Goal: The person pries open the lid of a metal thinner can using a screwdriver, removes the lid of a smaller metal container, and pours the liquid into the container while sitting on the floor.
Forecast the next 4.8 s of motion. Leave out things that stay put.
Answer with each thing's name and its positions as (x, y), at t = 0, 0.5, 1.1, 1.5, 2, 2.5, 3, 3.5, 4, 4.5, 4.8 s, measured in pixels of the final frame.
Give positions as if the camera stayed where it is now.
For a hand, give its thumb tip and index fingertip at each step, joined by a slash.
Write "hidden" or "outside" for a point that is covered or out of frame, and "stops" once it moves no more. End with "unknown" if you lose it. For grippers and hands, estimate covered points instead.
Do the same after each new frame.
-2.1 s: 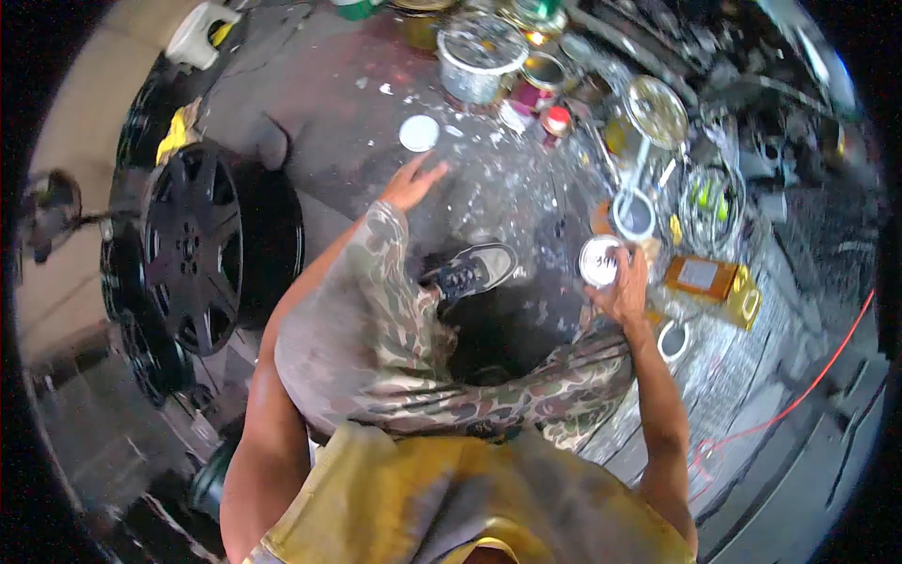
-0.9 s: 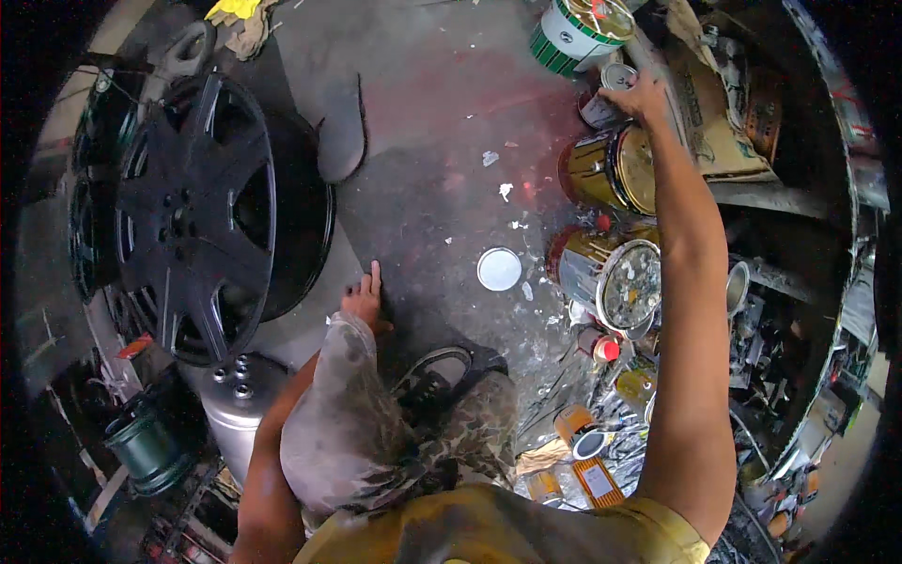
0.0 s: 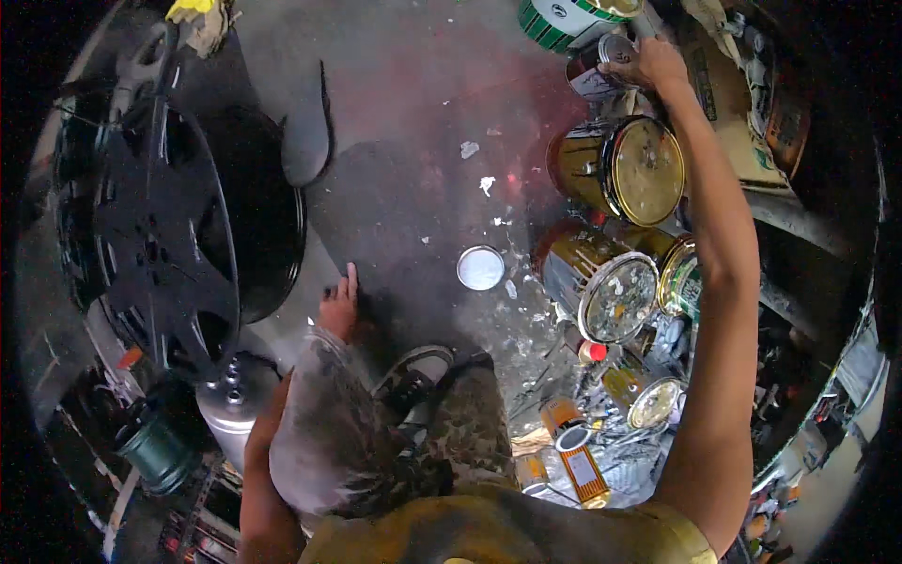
gold rectangular thinner can: (584, 475) (584, 475) (584, 475) (584, 475) (584, 475) (584, 475) (584, 475) (593, 467) (576, 483) (533, 524) (505, 517)
dark flat metal stirring tool: hidden hidden hidden (559, 496) (544, 510) (544, 511) hidden hidden hidden (572, 494) (572, 494)
left hand: (367, 320)/(351, 268) (368, 319)/(353, 260) (435, 430)/(410, 398) outside outside/(548, 558) (550, 528)/(563, 512) (537, 514)/(539, 506) (549, 507)/(549, 501) (552, 511)/(552, 501) (552, 485)/(572, 462) (518, 478)/(561, 471)
right hand: (605, 66)/(646, 54) (609, 78)/(634, 69) (432, 462)/(430, 460) (537, 503)/(542, 500) (548, 504)/(537, 499) (543, 507)/(543, 503) (559, 518)/(579, 518) (586, 491)/(620, 487) (570, 498)/(602, 497) (525, 542)/(553, 542) (490, 537)/(525, 537)

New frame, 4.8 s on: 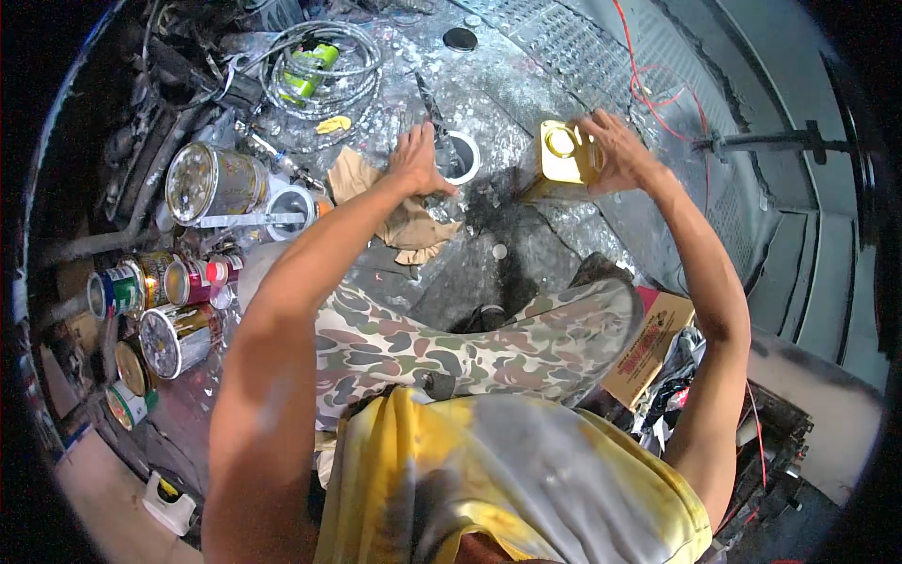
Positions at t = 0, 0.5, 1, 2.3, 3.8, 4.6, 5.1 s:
gold rectangular thinner can: (564, 161) (551, 166) (537, 161) (527, 165) (534, 168) (538, 177) (530, 183)
small open orange can with white rim: (455, 159) (465, 142) (457, 125) (446, 132) stops
dark flat metal stirring tool: (430, 107) (462, 98) (453, 79) (468, 64) (451, 97) (441, 95) (449, 98)
left hand: (455, 194)/(425, 127) (460, 170)/(450, 98) (461, 156)/(443, 83) (471, 76)/(470, 61) (461, 101)/(452, 97) (458, 100)/(441, 95) (466, 108)/(447, 104)
right hand: (597, 187)/(580, 124) (587, 189)/(556, 124) (554, 171)/(523, 112) (540, 178)/(519, 113) (549, 178)/(523, 115) (551, 182)/(527, 129) (541, 186)/(523, 133)

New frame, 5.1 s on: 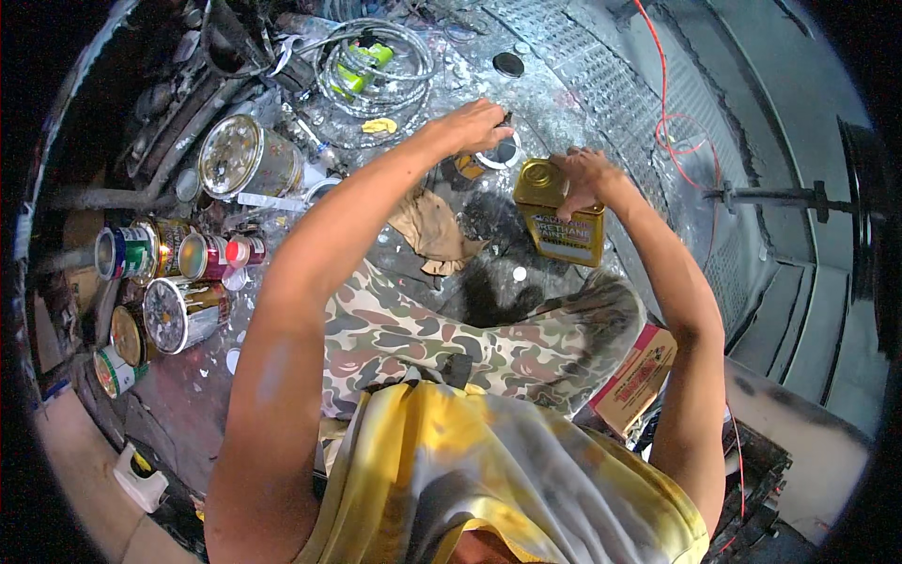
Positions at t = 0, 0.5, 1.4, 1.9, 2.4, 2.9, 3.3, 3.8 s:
left hand: (515, 133)/(496, 126) (511, 129)/(500, 124) (512, 127)/(498, 127) (510, 119)/(493, 119) stops

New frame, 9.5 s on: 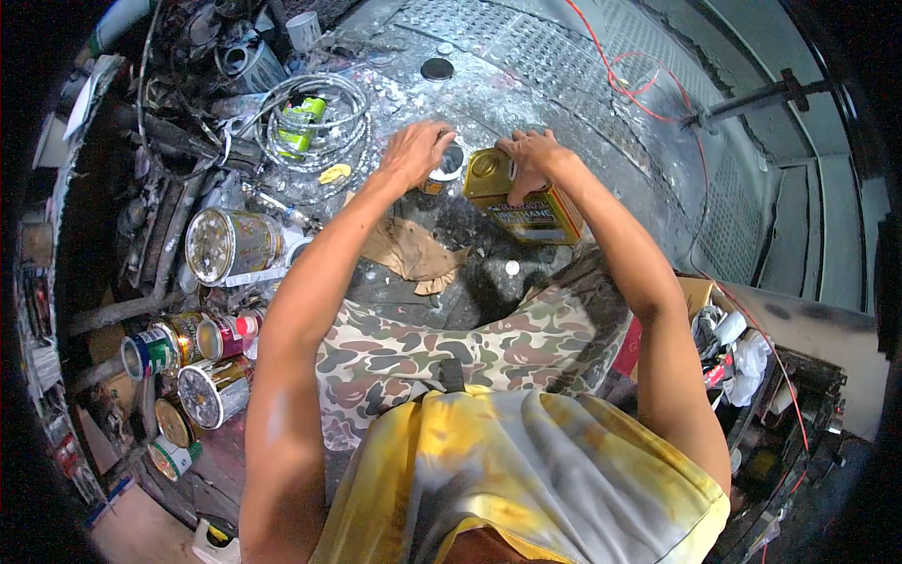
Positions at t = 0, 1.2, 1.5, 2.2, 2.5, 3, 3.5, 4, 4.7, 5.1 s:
dark flat metal stirring tool: (444, 141) (432, 134) (433, 134) (429, 135) (430, 136) (432, 133) (435, 136) (427, 128) (415, 118) (419, 117)
left hand: (455, 134)/(444, 130) (442, 136)/(435, 132) (445, 138)/(436, 136) (445, 128)/(436, 133) (449, 130)/(438, 129) (442, 136)/(430, 139) (447, 133)/(438, 131) (438, 127)/(426, 130) (417, 107)/(415, 111) (418, 104)/(414, 110)

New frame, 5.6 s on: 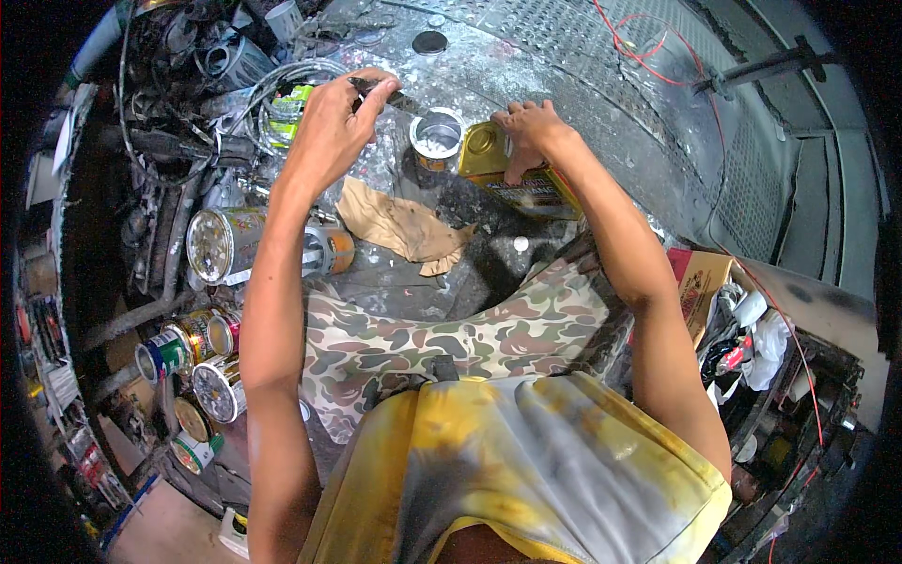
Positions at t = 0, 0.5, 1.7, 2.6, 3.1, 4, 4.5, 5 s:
dark flat metal stirring tool: (396, 99) (397, 101) (395, 103) (397, 103) (396, 104) (410, 125) (420, 119) (423, 122)
left hand: (389, 85)/(388, 88) (391, 86)/(388, 87) (395, 88)/(395, 87) (394, 91)/(392, 89) (395, 91)/(395, 89) (420, 121)/(416, 114) (435, 123)/(429, 124) (434, 117)/(427, 117)

